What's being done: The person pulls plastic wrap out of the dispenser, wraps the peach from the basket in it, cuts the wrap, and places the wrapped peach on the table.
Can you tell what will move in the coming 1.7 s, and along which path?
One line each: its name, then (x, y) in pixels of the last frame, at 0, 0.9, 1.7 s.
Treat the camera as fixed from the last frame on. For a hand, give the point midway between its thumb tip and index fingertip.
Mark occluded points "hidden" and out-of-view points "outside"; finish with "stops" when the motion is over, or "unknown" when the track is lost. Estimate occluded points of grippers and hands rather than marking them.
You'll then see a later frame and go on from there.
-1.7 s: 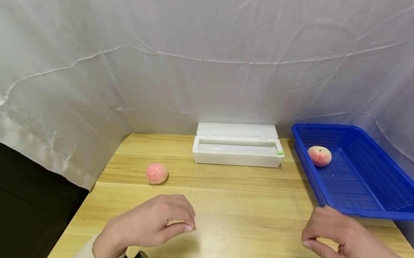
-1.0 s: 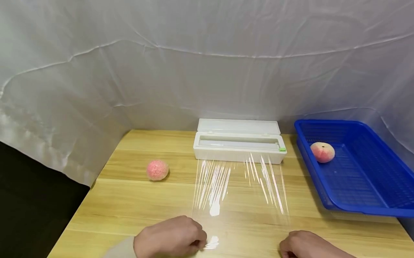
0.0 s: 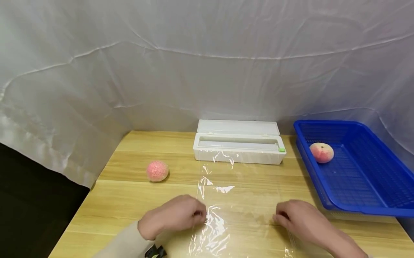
left hand: (203, 222) (209, 198) unknown
right hand: (277, 221) (274, 197) unknown

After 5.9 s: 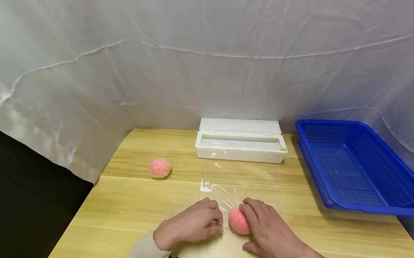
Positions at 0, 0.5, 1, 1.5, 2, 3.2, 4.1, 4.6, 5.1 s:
pink and cream peach: (241, 220) (237, 220) (240, 216) (241, 208) (243, 203) (244, 198) (243, 194) (242, 192) (246, 187)
clear plastic wrap sheet: (242, 195) (243, 195) (242, 193) (241, 189) (241, 185) (241, 182) (240, 178) (240, 175) (241, 171)
left hand: (221, 231) (223, 233) (219, 227) (234, 209) (244, 201) (244, 195) (230, 184) (233, 182) (248, 187)
right hand: (243, 227) (235, 224) (243, 216) (243, 206) (248, 197) (268, 188) (246, 194) (243, 190) (246, 187)

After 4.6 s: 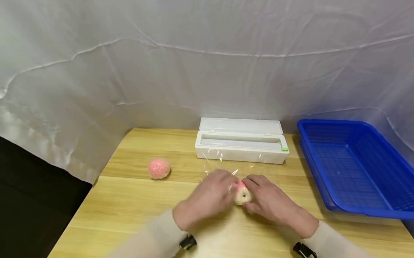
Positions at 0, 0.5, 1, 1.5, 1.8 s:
pink and cream peach: (243, 193) (246, 189) (244, 183) (242, 179) hidden
clear plastic wrap sheet: (241, 176) (241, 172) (241, 170) (240, 168) hidden
left hand: (233, 183) (249, 189) (244, 181) (241, 175) unknown
right hand: (244, 192) (246, 189) (246, 185) (243, 177) unknown

